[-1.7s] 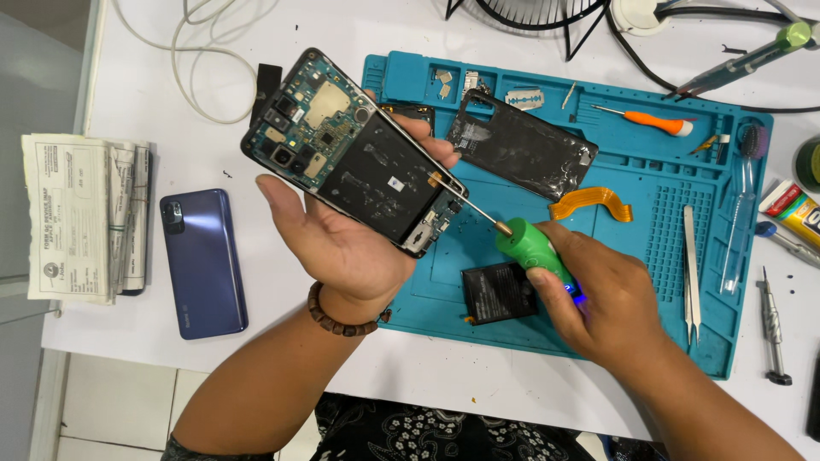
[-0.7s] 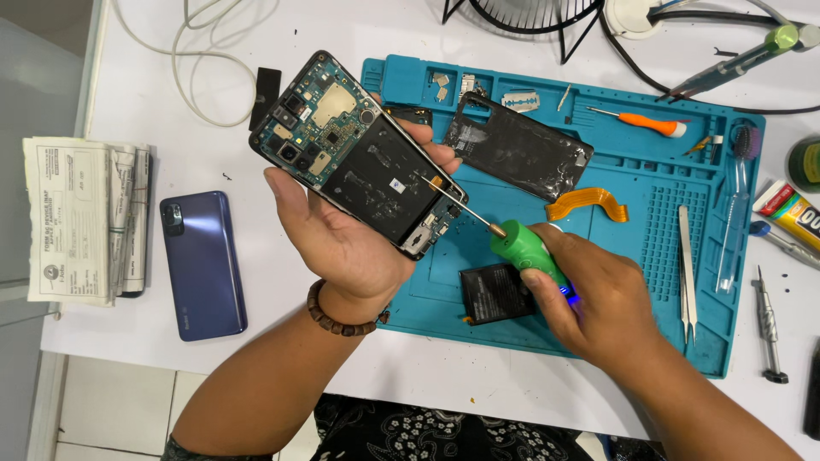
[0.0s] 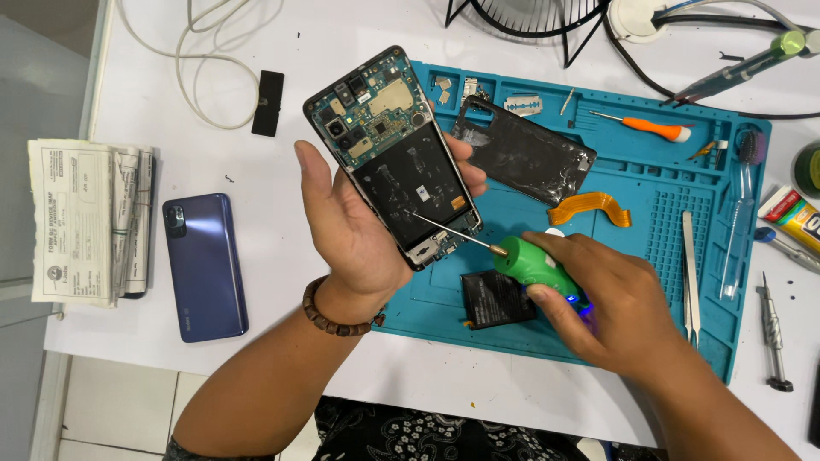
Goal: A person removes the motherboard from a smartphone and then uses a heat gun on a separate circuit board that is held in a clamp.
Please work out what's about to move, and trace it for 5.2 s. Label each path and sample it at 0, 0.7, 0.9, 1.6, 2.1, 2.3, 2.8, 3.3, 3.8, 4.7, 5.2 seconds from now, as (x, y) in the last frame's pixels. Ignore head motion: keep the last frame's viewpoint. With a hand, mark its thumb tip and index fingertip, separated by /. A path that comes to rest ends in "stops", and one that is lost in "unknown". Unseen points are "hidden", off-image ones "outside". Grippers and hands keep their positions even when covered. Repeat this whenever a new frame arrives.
opened smartphone with exposed motherboard: (391, 156) (442, 170) (454, 175) (462, 185) (469, 189) (469, 187) (469, 186) (468, 186) (470, 187) (468, 185) (464, 183)
green rotary glue remover tool: (536, 266) (551, 267) (550, 267) (563, 250) (561, 249) (561, 249) (560, 248) (557, 249) stops
left hand: (301, 157)/(445, 151) (359, 124)/(488, 165) (370, 126)/(494, 172) (392, 143)/(503, 183) (401, 149)/(510, 187) (395, 148)/(509, 177) (394, 147)/(508, 168) (393, 146)/(508, 167) (397, 143)/(509, 172) (394, 138)/(506, 172) (390, 137)/(501, 163)
right hand: (533, 295)/(531, 247) (552, 295)/(551, 246) (550, 297)/(549, 247) (567, 277)/(570, 237) (561, 277)/(565, 235) (560, 277)/(564, 235) (559, 277)/(563, 232) (556, 276)/(558, 234) (560, 276)/(564, 231) (557, 273)/(559, 230) (552, 277)/(557, 235)

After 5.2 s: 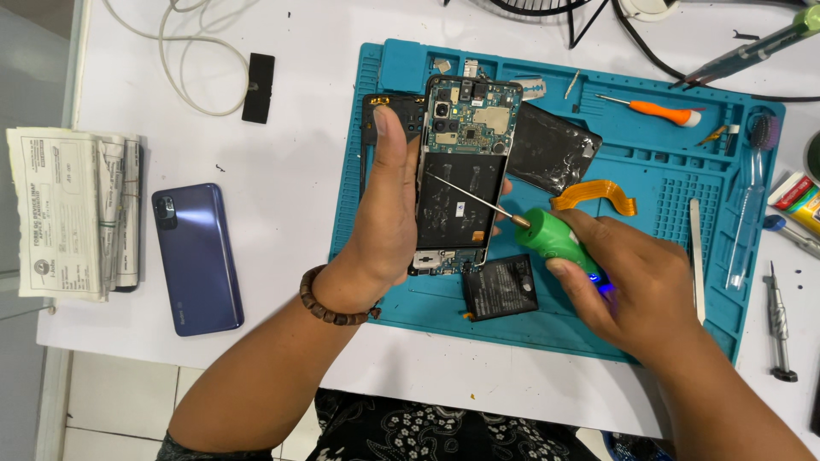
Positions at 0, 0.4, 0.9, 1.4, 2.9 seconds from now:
opened smartphone with exposed motherboard: (464, 172) (448, 165) (361, 101) (358, 104) (301, 89)
green rotary glue remover tool: (556, 239) (555, 239) (640, 191) (627, 196) (624, 195)
left hand: (385, 123)/(503, 150) (368, 120)/(493, 142) (391, 85)/(375, 57) (394, 99)/(357, 56) (318, 83)/(282, 64)
right hand: (555, 269)/(560, 226) (556, 269)/(562, 226) (647, 214)/(640, 173) (624, 220)/(631, 177) (613, 218)/(628, 179)

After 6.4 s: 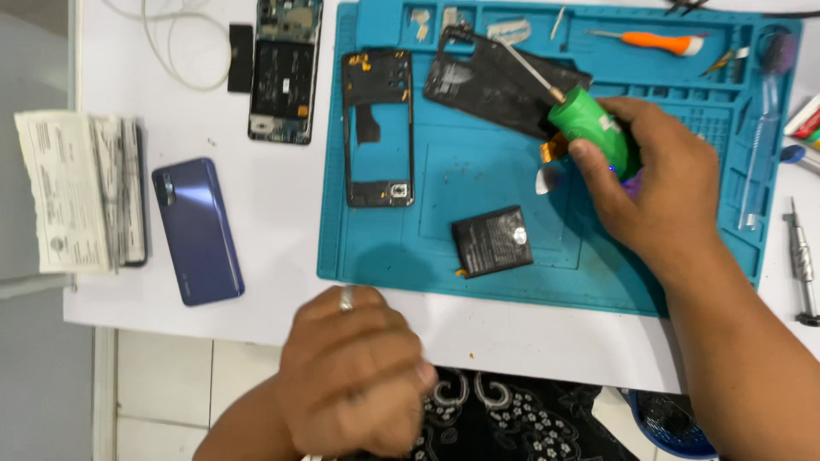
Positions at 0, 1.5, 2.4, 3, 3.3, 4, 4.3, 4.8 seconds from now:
green rotary glue remover tool: (596, 131) (540, 19) (546, 24) stops
black phone battery: (492, 241) (492, 241) (494, 260) (561, 338) (565, 361) (553, 351) (546, 339) (544, 333)
left hand: (432, 406)/(422, 394) (326, 335)/(327, 316) (343, 312)/(338, 293) (487, 455)/(482, 387) (563, 416)/(559, 377) (541, 347)/(550, 332) (531, 328)/(545, 317) (522, 301)/(541, 295)
right hand: (582, 150)/(601, 110) (525, 57)/(538, 4) (501, 265)/(497, 253) (597, 373)/(591, 376) (598, 399)/(599, 404) (560, 378)/(585, 361) (556, 361)/(578, 347) (550, 346)/(571, 333)

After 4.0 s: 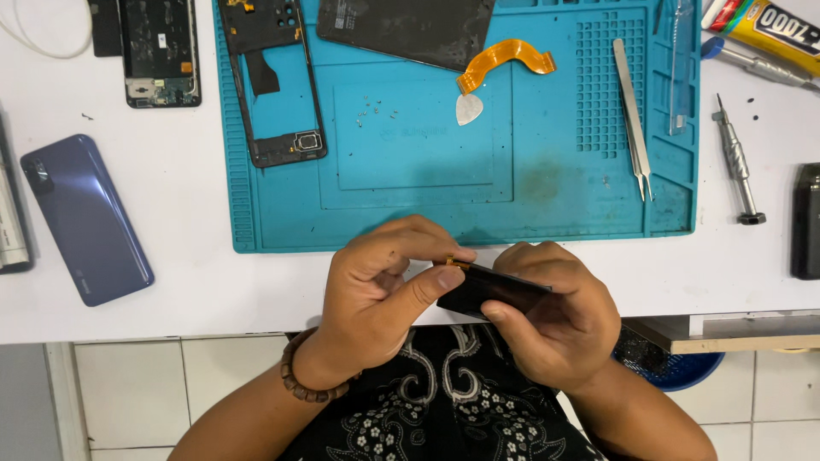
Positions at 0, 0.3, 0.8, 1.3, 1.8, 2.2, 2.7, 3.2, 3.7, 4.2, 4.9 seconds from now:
black phone battery: (491, 292) (484, 281) (482, 276) (483, 278) (483, 278) (482, 276) (481, 272) (476, 271) (456, 229) (550, 246) (716, 302)
left hand: (461, 278)/(469, 260) (450, 261)/(462, 246) (436, 233)/(459, 225) (435, 231)/(459, 226) (435, 230)/(459, 225) (436, 231)/(459, 227) (435, 231)/(459, 227) (439, 233)/(462, 228) (433, 230)/(429, 196) (596, 239)/(598, 223) (793, 305)/(808, 296)
right hand: (492, 314)/(516, 290) (489, 298)/(510, 280) (484, 285)/(505, 268) (485, 287)/(504, 268) (485, 284)/(505, 268) (485, 284)/(502, 266) (485, 280)/(502, 262) (483, 279)/(504, 271) (524, 254)/(534, 236) outside outside

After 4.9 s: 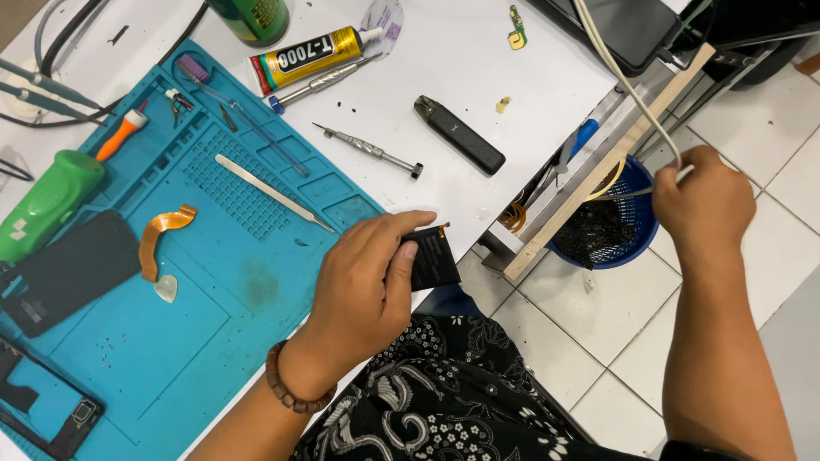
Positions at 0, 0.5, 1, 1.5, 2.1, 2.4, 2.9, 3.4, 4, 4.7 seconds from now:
black phone battery: (429, 259) (413, 267) (411, 268) (400, 269) (389, 266) (388, 264) (386, 265) (398, 285) (410, 295) (387, 277)
white test leads with red and black clips: (641, 102) (647, 111) (649, 132) (628, 140) (474, 225) (455, 236) (459, 226) (484, 206) (491, 198) (455, 231)
left hand: (411, 253)/(431, 227) (404, 264)/(421, 237) (402, 264)/(419, 241) (411, 257)/(415, 244) (409, 252)/(411, 246) (409, 249)/(411, 246) (408, 250)/(408, 248) (429, 284)/(417, 265) (446, 325)/(439, 314) (410, 263)/(410, 258)
right hand: (677, 179)/(678, 178) (719, 215)/(720, 206) (757, 266)/(762, 244) (653, 170)/(651, 170) (486, 237)/(469, 240) (466, 248)/(463, 249) (470, 241)/(464, 240) (493, 231)/(486, 226) (501, 225)/(489, 219) (468, 251)/(462, 260)

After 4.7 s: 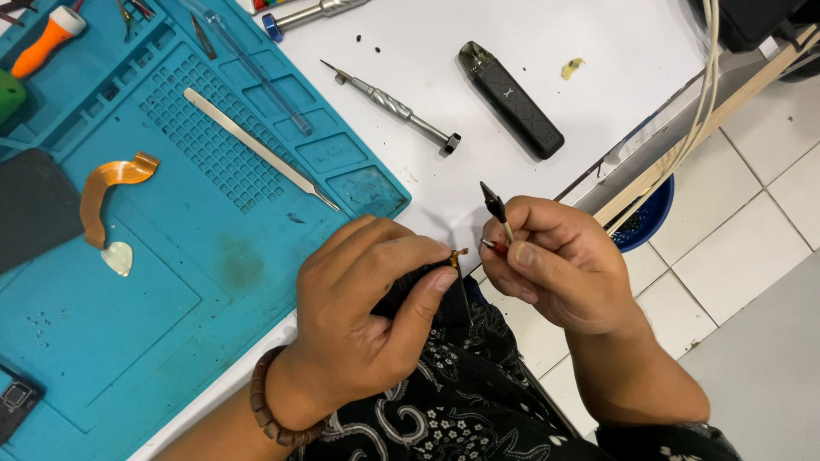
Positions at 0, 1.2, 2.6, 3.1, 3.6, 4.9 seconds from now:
black phone battery: (416, 289) (432, 285) stops
left hand: (451, 276)/(449, 267) (441, 264)/(445, 250) (432, 258)/(449, 245) stops
right hand: (515, 256)/(501, 263) (495, 252)/(486, 244) (486, 254)/(478, 243) stops

